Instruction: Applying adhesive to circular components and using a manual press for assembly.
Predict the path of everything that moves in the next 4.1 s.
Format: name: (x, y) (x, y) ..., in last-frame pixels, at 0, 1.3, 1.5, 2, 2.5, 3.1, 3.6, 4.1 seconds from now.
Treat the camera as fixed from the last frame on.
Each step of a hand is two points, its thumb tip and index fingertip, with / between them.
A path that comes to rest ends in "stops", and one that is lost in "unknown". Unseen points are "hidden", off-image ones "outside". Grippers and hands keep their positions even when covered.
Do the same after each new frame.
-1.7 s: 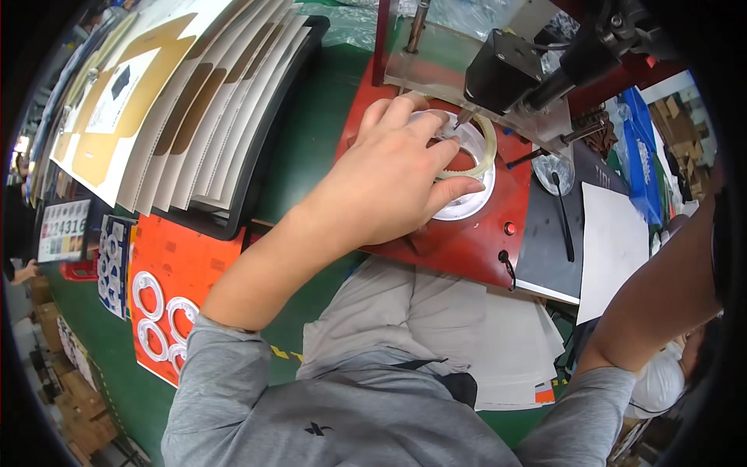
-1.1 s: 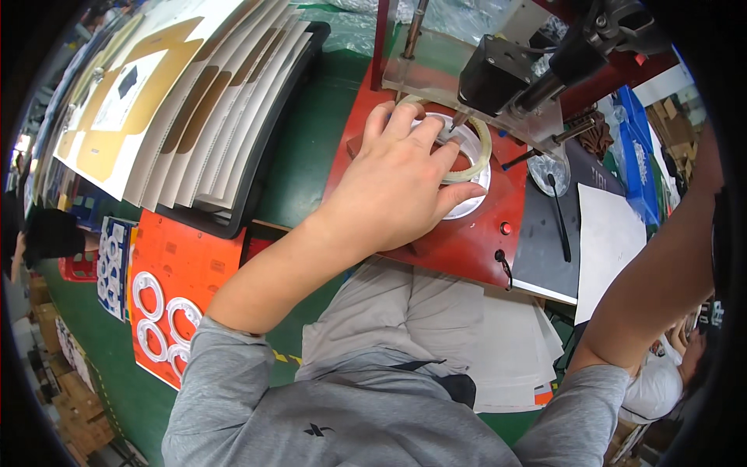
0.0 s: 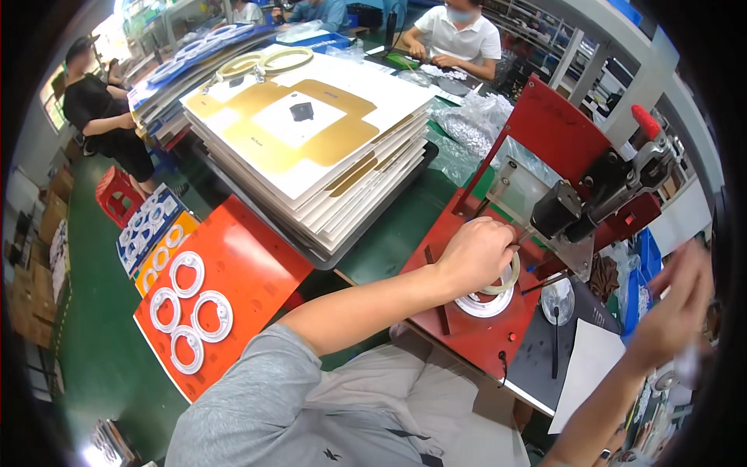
left hand: (520, 253)/(514, 248) (516, 248)/(519, 245) (516, 247)/(520, 245) (508, 242)/(517, 243) (509, 246)/(518, 246) (515, 237)/(524, 239) (522, 244)/(531, 244) (518, 239)/(524, 244)
right hand: (683, 255)/(673, 247) (527, 240)/(522, 237) (528, 241)/(520, 236) (522, 234)/(518, 228) (524, 238)/(515, 229) (537, 230)/(528, 221) (535, 231)/(528, 225) (548, 238)/(534, 225)

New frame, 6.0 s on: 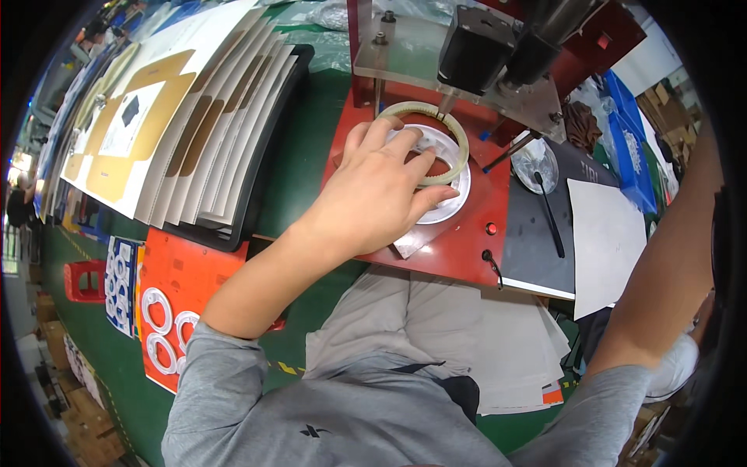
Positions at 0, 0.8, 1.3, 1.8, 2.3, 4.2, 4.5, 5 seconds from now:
cream toothed ring with metal clasp: (424, 142) (414, 144) (425, 146) (420, 144) (420, 144) (420, 153) (420, 152) (427, 163)
red-handled press lever: hidden hidden (644, 80) (660, 78) (660, 78) hidden hidden hidden
left hand: (445, 195)/(429, 153) (433, 193)/(418, 158) (435, 195)/(427, 160) (331, 212)/(317, 185) (339, 208)/(331, 177) (383, 211)/(383, 202) (375, 218)/(387, 204) (374, 226)/(384, 198)

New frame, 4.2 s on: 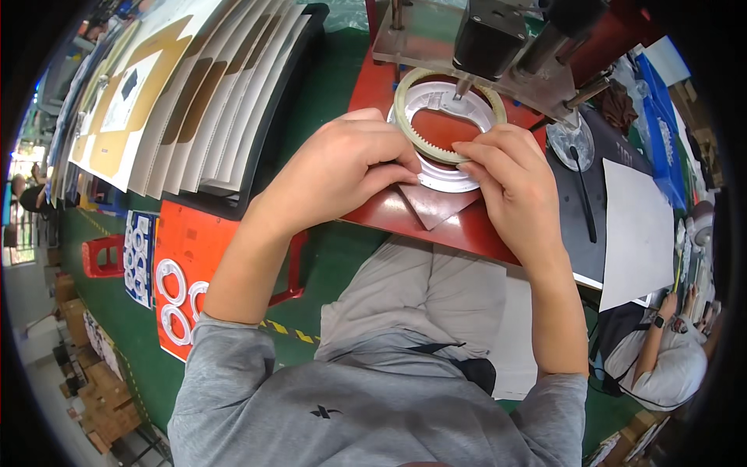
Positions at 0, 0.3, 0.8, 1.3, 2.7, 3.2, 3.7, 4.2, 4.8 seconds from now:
cream toothed ring with metal clasp: (449, 114) (448, 112) (453, 124) (444, 131) (440, 131) (445, 137) (447, 136) (324, 207) (475, 253)
white plastic ring plate: (444, 138) (444, 138) (444, 138) (444, 138) (444, 138) (444, 138) (447, 133) (339, 192) (464, 235)
left hand: (407, 176)/(406, 166) (398, 183)/(412, 168) (397, 192)/(408, 161) (392, 161)/(392, 145) (414, 125)/(419, 104) (418, 119)/(399, 100) (426, 119)/(411, 129) (365, 237)/(353, 213) (445, 275)/(439, 245)
right hand: (468, 169)/(468, 150) (469, 168)/(468, 149) (466, 186)/(461, 165) (450, 184)/(447, 165) (449, 141)/(484, 99) unknown

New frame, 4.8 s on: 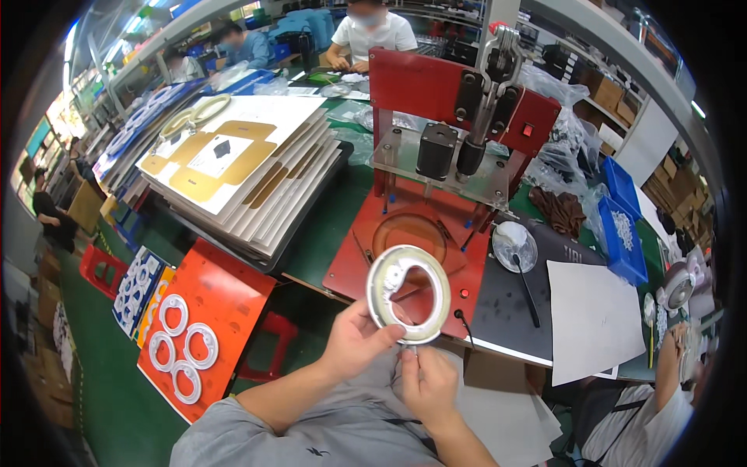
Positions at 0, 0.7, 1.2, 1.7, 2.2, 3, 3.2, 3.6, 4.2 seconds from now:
cream toothed ring with metal clasp: (409, 294) (560, 324) (608, 323) (597, 320) (581, 316) hidden hidden hidden hidden
white plastic ring plate: (409, 294) (561, 324) (608, 323) (597, 319) (581, 316) hidden hidden hidden hidden
white plastic ring plate: (200, 347) (200, 347) (194, 348) (223, 345) (399, 248) (411, 245) stops
cream toothed ring with metal clasp: (210, 110) (210, 110) (210, 110) (210, 110) (210, 110) (210, 110) (213, 111) (222, 144) (336, 301)
left hand: (399, 331)/(398, 313) (477, 379)/(484, 364) (220, 332)/(208, 328) (226, 346)/(225, 338) (419, 282)/(426, 256) (196, 118)/(189, 107) (211, 115)/(201, 114) (207, 140)/(205, 132) (305, 280)/(302, 247)
right hand: (402, 355)/(409, 365) (590, 345)/(579, 339) (608, 331)/(606, 325) (615, 327)/(613, 322) (468, 330)/(461, 322) (406, 321)/(416, 269) (397, 308)/(411, 260) (387, 351)/(386, 325) (357, 319)/(349, 297)

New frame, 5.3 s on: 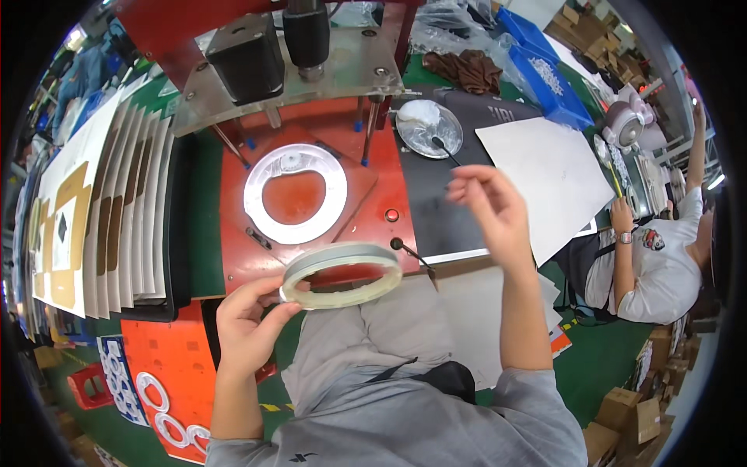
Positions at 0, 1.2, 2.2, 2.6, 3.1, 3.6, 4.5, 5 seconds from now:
cream toothed ring with metal clasp: (342, 276) (330, 320) (335, 338) (359, 357) (334, 342) (327, 364) (307, 175) (300, 165)
black adhesive brush: (458, 167) (486, 153) (353, 279) (434, 345) (500, 159) (461, 175) stops
left hand: (298, 308)/(293, 279) (269, 311)/(267, 285) (252, 316)/(247, 292) (314, 360)/(326, 348) (262, 338)/(269, 322) (263, 348)/(253, 336) (279, 190)/(261, 193) (276, 219)/(266, 209)
right hand: (463, 201)/(462, 178) (510, 167)/(496, 172) (455, 294)/(431, 265) (495, 343)/(471, 311) (518, 174)/(503, 164) (496, 177)/(494, 168) (303, 223)/(304, 207) (332, 206)/(317, 178)

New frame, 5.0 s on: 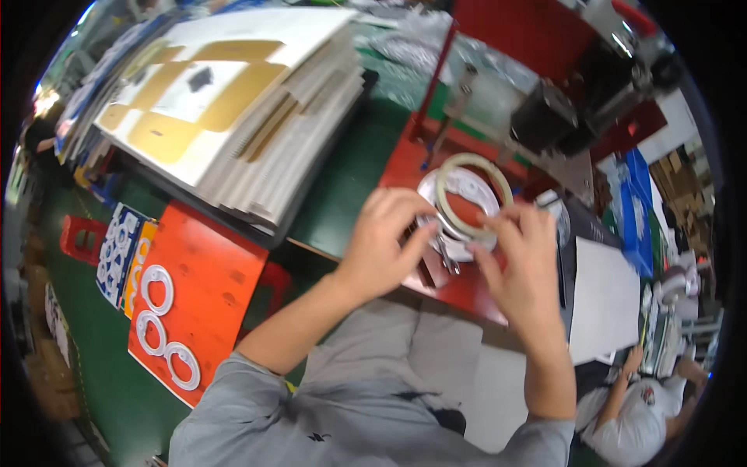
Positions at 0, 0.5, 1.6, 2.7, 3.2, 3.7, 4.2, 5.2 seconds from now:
red-handled press lever: hidden hidden hidden (671, 108) hidden (647, 198) (676, 164) hidden
left hand: (427, 227)/(425, 214) (477, 239)/(477, 207) (484, 241)/(467, 206) (476, 238)/(461, 209) (469, 233)/(457, 208) (463, 234)/(460, 202) (378, 228)/(372, 200) (453, 247)/(454, 235)

